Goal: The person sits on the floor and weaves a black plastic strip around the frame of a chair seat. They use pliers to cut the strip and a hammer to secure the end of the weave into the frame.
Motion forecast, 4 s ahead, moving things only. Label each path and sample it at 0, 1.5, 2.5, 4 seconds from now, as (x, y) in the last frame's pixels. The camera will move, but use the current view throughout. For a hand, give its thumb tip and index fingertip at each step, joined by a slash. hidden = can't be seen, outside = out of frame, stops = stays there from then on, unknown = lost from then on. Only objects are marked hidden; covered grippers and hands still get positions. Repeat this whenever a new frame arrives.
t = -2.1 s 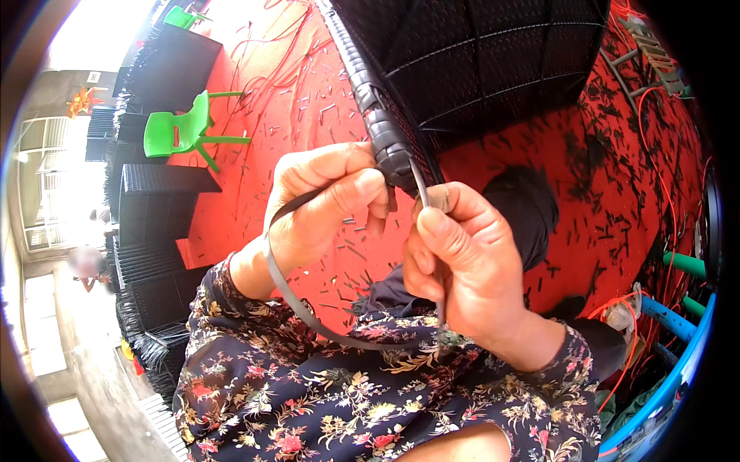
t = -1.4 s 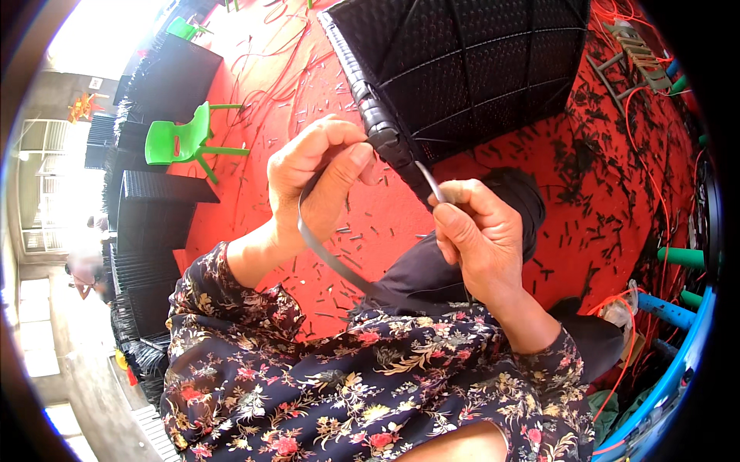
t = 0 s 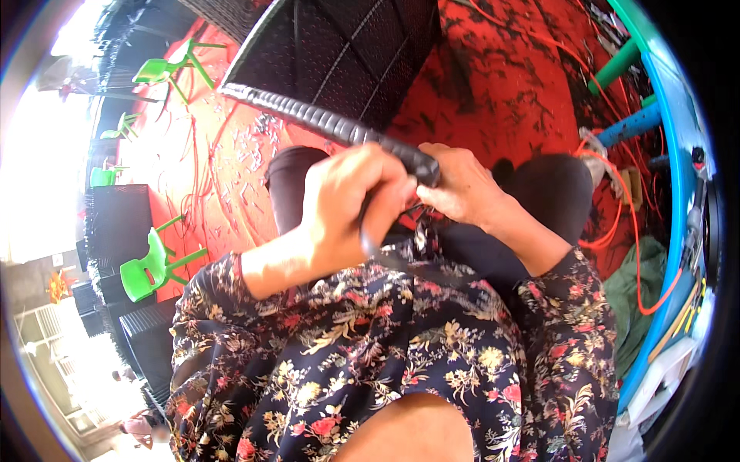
black woven chair: (341, 75) (293, 181) (286, 189) (295, 124)
black plastic strip: (387, 261) (281, 363) (260, 392) (307, 319)
pointed metal weaving tool: hidden (399, 265) (374, 287) (393, 240)
left hand: (406, 177)/(398, 177) (320, 275)/(309, 271) (294, 304)/(286, 296) (341, 276)/(323, 249)
right hand: (423, 182)/(423, 166) (423, 285)/(409, 249) (405, 311)/(389, 280) (419, 261)/(408, 225)

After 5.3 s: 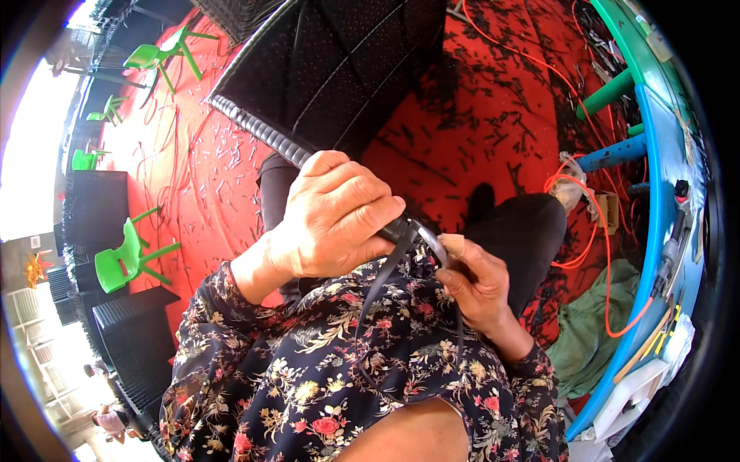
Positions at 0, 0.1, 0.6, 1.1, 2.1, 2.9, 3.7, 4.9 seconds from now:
black woven chair: (335, 92) (334, 93) (404, 104) (460, 104) (372, 122) (387, 138) (425, 135) (419, 132)
black plastic strip: (361, 323) (360, 322) hidden hidden hidden (380, 303) (413, 308) (417, 304)
pointed metal weaving tool: (435, 245) (436, 242) (423, 239) (600, 256) hidden hidden hidden hidden
yellow-handled cutting pliers: (660, 331) (660, 331) (660, 331) (660, 331) hidden (623, 312) (515, 282) (527, 275)
left hand: (390, 245)/(392, 201) (386, 246)/(392, 203) (389, 252)/(407, 201) (397, 255)/(373, 220) (368, 262)/(360, 211) (388, 235)/(403, 230) (425, 236)/(434, 231) (426, 235)/(441, 230)
right hand: (437, 271)/(438, 241) (443, 260)/(447, 235) (435, 277)/(425, 243) (584, 291)/(592, 275) (612, 278)/(627, 262) (608, 315)/(611, 276) (476, 314)/(494, 265) (489, 296)/(503, 257)

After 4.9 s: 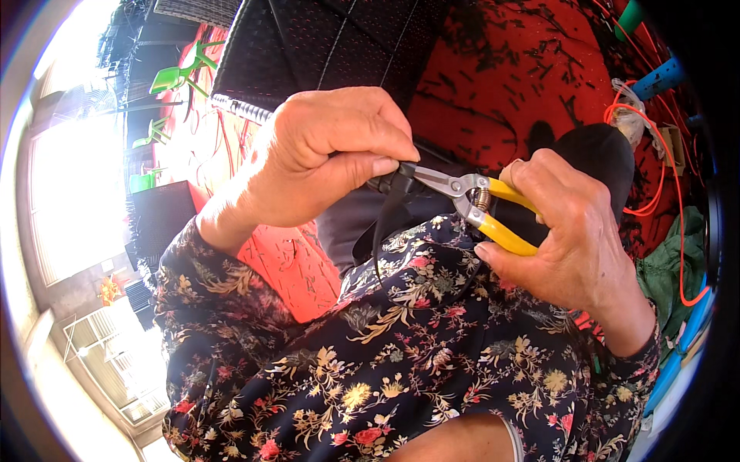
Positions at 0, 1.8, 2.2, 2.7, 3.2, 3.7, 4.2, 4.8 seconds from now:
black woven chair: (324, 64) (299, 64) (299, 67) (312, 60) (312, 60) (303, 82) (368, 42) (296, 73)
black plastic strip: (377, 248) (375, 260) (374, 277) (380, 267) (390, 322) hidden (665, 124) hidden
yellow-handled cutting pliers: (476, 202) (470, 221) (477, 226) (526, 226) (504, 318) hidden (661, 163) hidden
left hand: (389, 169)/(408, 160) (410, 164)/(428, 164) (421, 192)/(430, 172) (372, 165)/(416, 131) (410, 275)/(404, 253) (401, 208)/(383, 156) (398, 170)/(406, 136) (390, 173)/(390, 128)
right hand: (508, 242)/(515, 190) (482, 260)/(462, 240) (481, 272)/(478, 219) (524, 279)/(506, 219) (509, 366)/(469, 288) unknown

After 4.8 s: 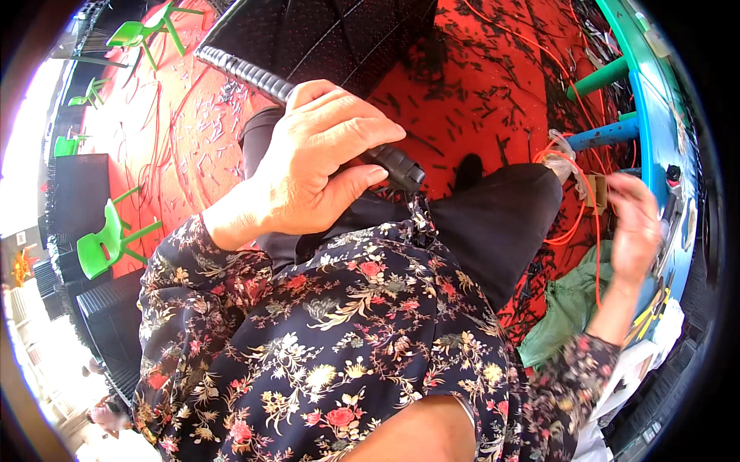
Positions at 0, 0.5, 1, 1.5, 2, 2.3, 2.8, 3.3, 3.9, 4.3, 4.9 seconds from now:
black woven chair: (324, 52) (309, 59) (305, 62) (333, 49) (351, 57) (350, 53) (365, 55) (353, 52) (327, 45) (319, 42) (319, 45)
left hand: (375, 174)/(392, 133) (399, 185)/(404, 142) (406, 200)/(407, 147) (414, 197)/(418, 152) (373, 227)/(381, 186) (342, 241)/(368, 204) (344, 242)/(370, 223) (354, 247)/(350, 192) (373, 237)/(383, 180) (385, 218)/(404, 175) (411, 203)/(425, 157)
right hand: (633, 214)/(629, 192) (432, 165)/(427, 157) (422, 169)/(417, 152) (465, 180)/(448, 145) (403, 239)/(395, 188) (382, 253)/(377, 199) (382, 262)/(377, 214) (383, 266)/(378, 220) (394, 263)/(386, 191) (438, 224)/(411, 175) (429, 165)/(410, 150)

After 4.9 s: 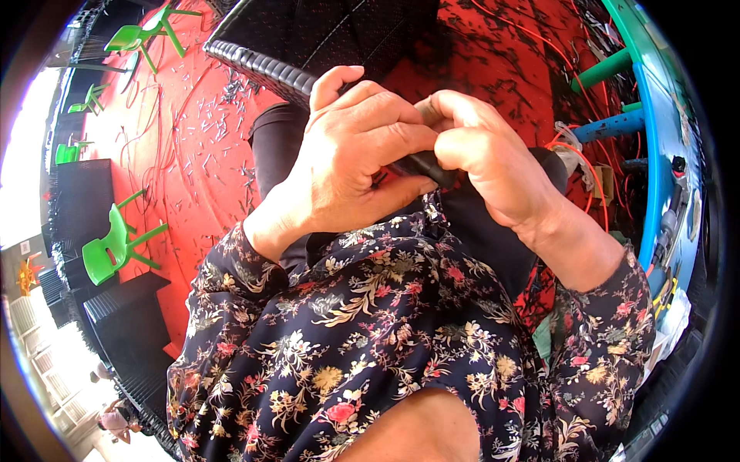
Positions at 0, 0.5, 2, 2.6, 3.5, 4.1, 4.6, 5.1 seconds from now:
black woven chair: (324, 40) (351, 40) (336, 36) (312, 55) (393, 144) (282, 84) (304, 83) (304, 88)
left hand: (416, 187)/(429, 142) (432, 185)/(439, 144) (422, 156)/(441, 86) (413, 153)/(423, 108) (411, 104)/(392, 80) (421, 117)/(417, 91) (453, 116)/(448, 90) (437, 109)/(441, 83)
right hand: (432, 150)/(413, 137) (462, 155)/(434, 122) (436, 176)/(442, 133) (455, 166)/(445, 134) (466, 167)/(485, 150) (454, 146)/(459, 134) (526, 84)/(539, 88) (503, 92)/(496, 85)

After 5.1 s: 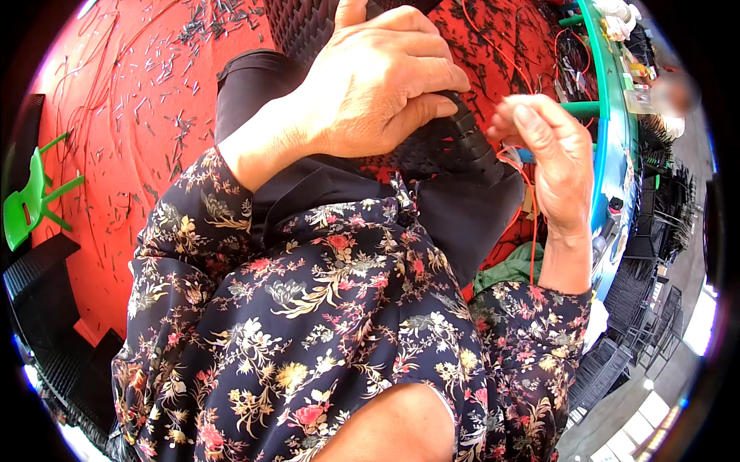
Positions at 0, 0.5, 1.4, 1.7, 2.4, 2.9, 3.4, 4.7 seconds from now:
black woven chair: (312, 35) (303, 33) (298, 40) (302, 35) (479, 163) (469, 151) (462, 148) (464, 155)
left hand: (448, 106)/(462, 84) (440, 105)/(456, 77) (435, 115)/(451, 80) (434, 112)/(447, 78) (485, 135)/(509, 88) (489, 122)/(502, 88) (483, 121)/(507, 86) (484, 125)/(514, 94)
right hand: (509, 112)/(498, 102) (478, 127)/(471, 104) (478, 115)/(471, 101) (475, 102)/(467, 98) (508, 116)/(499, 111) (545, 217)/(543, 199) (520, 136)/(508, 117) (531, 138)/(505, 123)

